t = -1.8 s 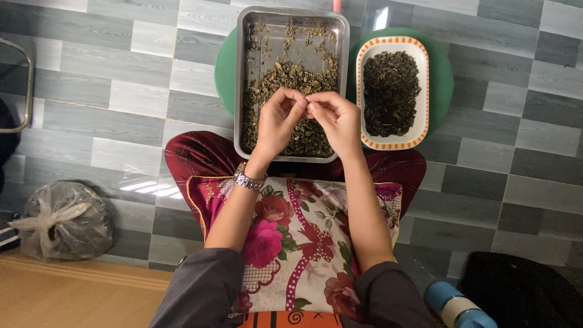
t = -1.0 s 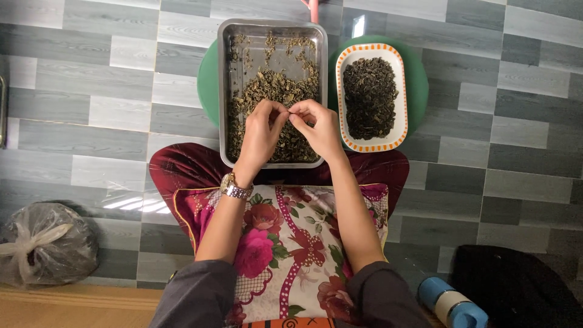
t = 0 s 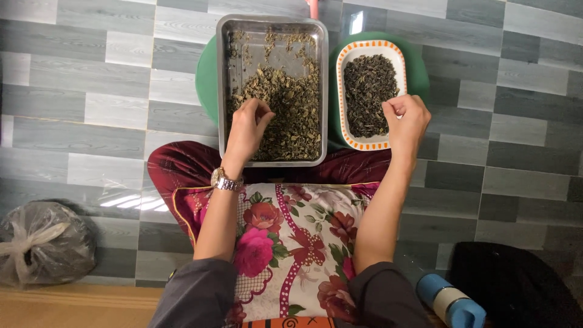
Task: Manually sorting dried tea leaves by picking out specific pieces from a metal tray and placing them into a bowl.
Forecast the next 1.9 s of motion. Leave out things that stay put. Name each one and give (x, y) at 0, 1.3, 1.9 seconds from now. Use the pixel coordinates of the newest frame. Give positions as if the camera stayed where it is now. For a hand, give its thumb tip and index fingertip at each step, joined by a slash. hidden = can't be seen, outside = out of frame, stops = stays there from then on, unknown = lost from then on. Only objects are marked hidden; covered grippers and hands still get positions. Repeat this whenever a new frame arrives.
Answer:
right hand: (384, 104)/(389, 104) (290, 119)/(288, 119) (287, 115)/(286, 115)

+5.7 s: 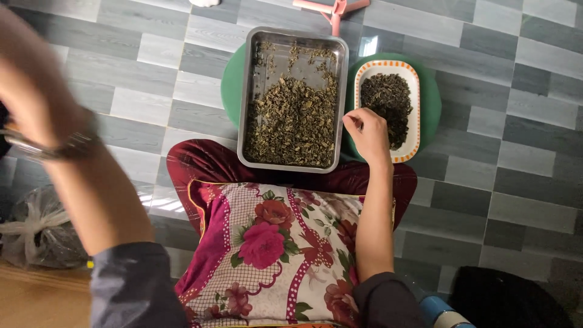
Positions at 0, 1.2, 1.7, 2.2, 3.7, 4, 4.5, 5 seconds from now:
left hand: outside/(9, 1) outside (304, 175)/(313, 174) (281, 134)/(277, 130) (280, 135)/(278, 134) (281, 134)/(277, 133) (294, 117)/(289, 108) (293, 115)/(290, 112)
right hand: (345, 117)/(345, 120) (343, 125)/(344, 126) (339, 123)/(340, 127) (316, 127)/(315, 126) (340, 119)/(338, 118) (389, 118)/(392, 115) (407, 120)/(408, 120) (392, 118)/(392, 120)

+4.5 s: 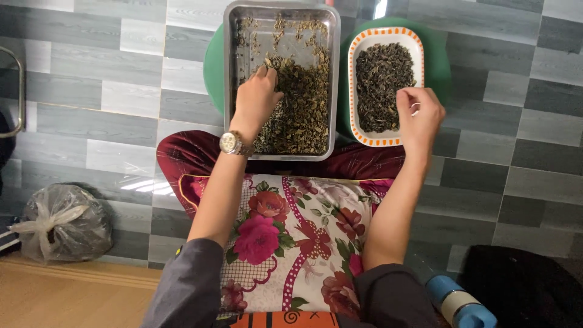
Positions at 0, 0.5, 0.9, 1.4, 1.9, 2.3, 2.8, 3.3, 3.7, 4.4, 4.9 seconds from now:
left hand: (279, 97)/(272, 87) (279, 94)/(275, 91) (284, 97)/(277, 101) (300, 87)/(297, 79) (300, 89)/(296, 87) (303, 104)/(300, 103) (300, 110)/(297, 107) (299, 111)/(296, 106) (284, 130)/(275, 119) (285, 119)/(279, 110) (288, 131)/(285, 126)
right hand: (401, 92)/(402, 92) (384, 92)/(383, 94) (374, 93)/(374, 95) (371, 92)/(371, 94) (363, 95)/(363, 95) (321, 103)/(321, 108) (309, 103)/(303, 107) (306, 107)/(306, 107) (315, 103)/(317, 104) (306, 125)/(309, 118) (305, 123)/(305, 120)

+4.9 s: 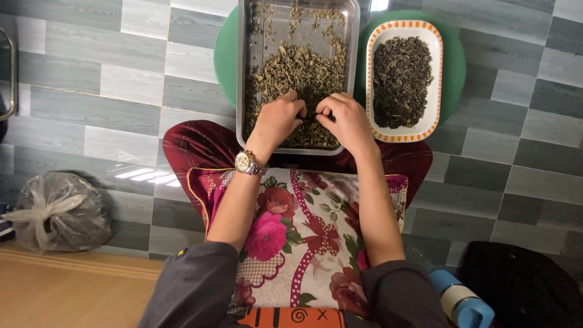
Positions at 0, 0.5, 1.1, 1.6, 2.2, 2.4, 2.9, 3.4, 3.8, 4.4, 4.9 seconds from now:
small dried tea leaf piece: hidden hidden (310, 110) (321, 109) (384, 100) hidden hidden hidden hidden hidden hidden
left hand: (299, 123)/(297, 118) (298, 127)/(297, 120) (306, 117)/(306, 114) (313, 117)/(312, 112) (304, 122)/(301, 119) (303, 117)/(296, 115) (298, 112)/(295, 110) (301, 127)/(299, 125) (294, 126)/(300, 114) (294, 125)/(297, 119) (295, 118)/(293, 116)
right hand: (319, 115)/(319, 113) (316, 126)/(315, 119) (313, 108)/(313, 110) (324, 107)/(323, 108) (386, 99)/(391, 96) (335, 113)/(333, 111) (317, 117)/(316, 116) (319, 114)/(319, 113) (322, 119)/(322, 116) (316, 125)/(315, 121) (307, 125)/(307, 122)

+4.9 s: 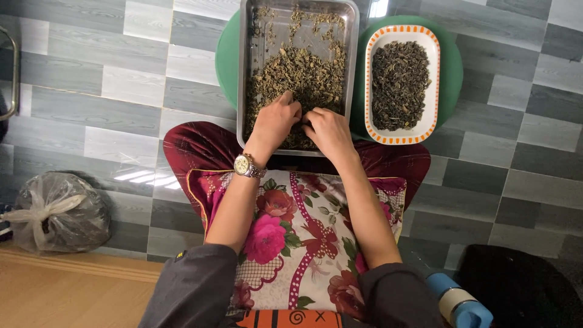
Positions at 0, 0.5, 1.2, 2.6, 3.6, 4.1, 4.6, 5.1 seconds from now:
left hand: (296, 120)/(294, 118) (296, 121)/(294, 116) (294, 121)/(288, 116) (305, 110)/(304, 112) (303, 122)/(308, 113) (306, 120)/(301, 117) (309, 114)/(307, 111) (311, 114)/(309, 111)
right hand: (307, 127)/(308, 124) (310, 116)/(310, 118) (321, 111)/(320, 119) (313, 112)/(311, 111) (323, 107)/(320, 111) (323, 109)/(321, 111) (313, 110)/(312, 112) (316, 109)/(314, 111)

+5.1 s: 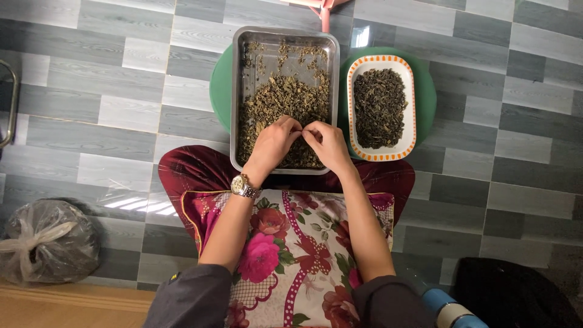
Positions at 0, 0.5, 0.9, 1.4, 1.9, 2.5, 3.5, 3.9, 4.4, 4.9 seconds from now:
small dried tea leaf piece: (302, 131) (302, 131) (300, 133) (313, 127) (377, 118) hidden hidden hidden hidden hidden
left hand: (300, 134)/(298, 132) (303, 134)/(300, 133) (301, 135)/(297, 138) (292, 132)/(281, 137) (285, 162)/(271, 129) (275, 144)/(276, 129) (291, 138)/(292, 123) (292, 136)/(293, 123) (288, 138)/(292, 124) (293, 142)/(290, 131)
right hand: (304, 130)/(302, 132) (303, 136)/(300, 129) (303, 134)/(301, 133) (316, 127)/(314, 127) (379, 121)/(380, 119) (316, 131)/(320, 124) (297, 139)/(294, 127) (298, 133)/(296, 127) (301, 132)/(300, 129) (302, 133)/(301, 130)

